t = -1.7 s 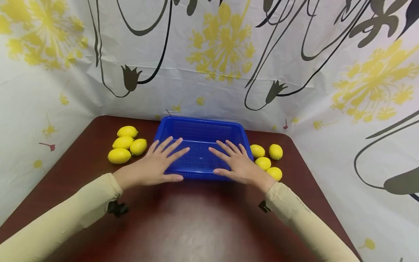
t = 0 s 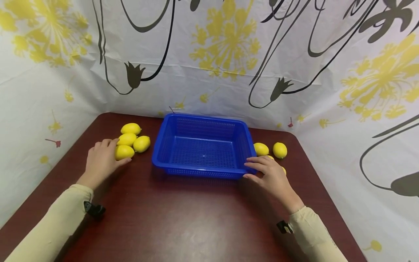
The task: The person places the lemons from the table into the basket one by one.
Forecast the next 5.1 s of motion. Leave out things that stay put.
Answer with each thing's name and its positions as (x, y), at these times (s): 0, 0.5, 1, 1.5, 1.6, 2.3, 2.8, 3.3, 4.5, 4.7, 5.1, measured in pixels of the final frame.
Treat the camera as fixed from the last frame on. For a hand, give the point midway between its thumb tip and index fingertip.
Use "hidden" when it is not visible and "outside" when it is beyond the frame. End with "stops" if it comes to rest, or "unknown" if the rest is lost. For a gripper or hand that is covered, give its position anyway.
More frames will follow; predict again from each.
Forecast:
yellow lemon: (123, 152) (123, 152) (123, 152) (125, 152) (125, 152) (126, 152) (129, 154) (129, 154) (139, 143) (145, 136) (164, 127)
left hand: (128, 149) (127, 151) (127, 153) (128, 155) (128, 155) (129, 157) (133, 158) (133, 159) (144, 145) (150, 137) (170, 128)

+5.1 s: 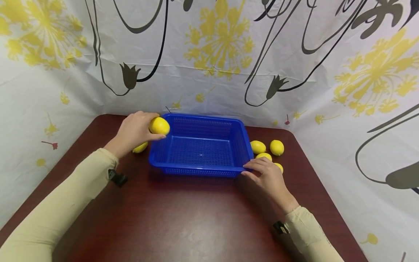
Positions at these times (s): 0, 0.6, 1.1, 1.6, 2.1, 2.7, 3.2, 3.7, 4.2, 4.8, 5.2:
yellow lemon: (159, 127) (191, 120) (211, 122) (224, 128) (229, 131) (229, 138) (227, 141) stops
left hand: (166, 128) (198, 122) (218, 123) (231, 129) (235, 133) (234, 140) (233, 141) (233, 143) (234, 142) (228, 128) (221, 122)

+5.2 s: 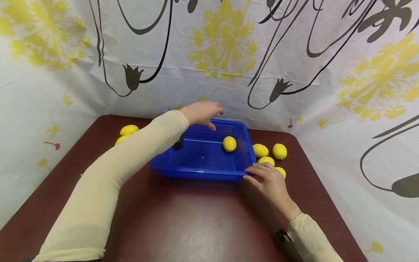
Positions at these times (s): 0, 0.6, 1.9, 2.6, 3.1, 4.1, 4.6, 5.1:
yellow lemon: (141, 145) (141, 145) (141, 145) (141, 145) (142, 144) (148, 126) (153, 120) (161, 117)
left hand: (223, 124) (202, 117) (148, 137) (147, 145) (147, 146) (154, 129) (159, 124) (167, 122)

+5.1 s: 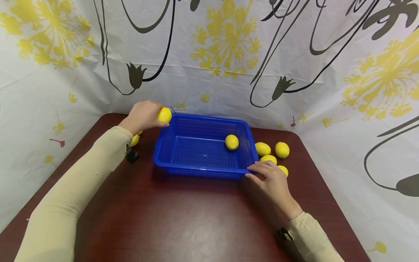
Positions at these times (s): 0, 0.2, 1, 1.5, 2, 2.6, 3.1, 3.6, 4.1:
yellow lemon: (164, 115) (170, 114) (193, 115) (204, 119) (213, 124) (219, 131) (220, 136) stops
left hand: (170, 120) (176, 119) (198, 120) (207, 124) (216, 128) (222, 135) (224, 139) stops

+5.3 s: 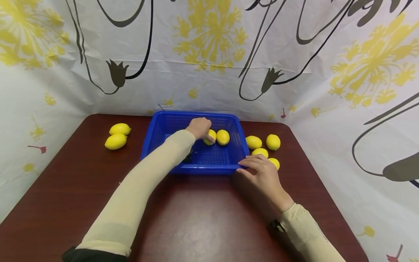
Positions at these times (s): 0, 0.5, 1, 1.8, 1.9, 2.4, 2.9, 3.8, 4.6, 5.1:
yellow lemon: (116, 141) (116, 141) (116, 141) (116, 141) (116, 141) (116, 141) (116, 141) (119, 139) (124, 142) (124, 143)
left hand: (214, 137) (209, 129) (200, 125) (172, 115) (168, 116) (147, 121) (129, 133) (126, 143) (130, 145) (130, 145)

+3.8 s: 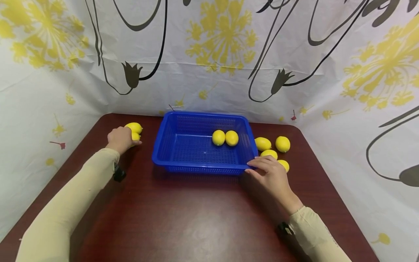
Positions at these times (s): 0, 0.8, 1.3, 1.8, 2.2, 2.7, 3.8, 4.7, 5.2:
yellow lemon: (132, 138) (137, 140) (137, 141) (138, 130) (140, 120) (151, 115) (188, 113) (203, 123) (204, 131)
left hand: (138, 141) (142, 143) (142, 143) (141, 133) (143, 124) (155, 118) (193, 115) (208, 124) (210, 132)

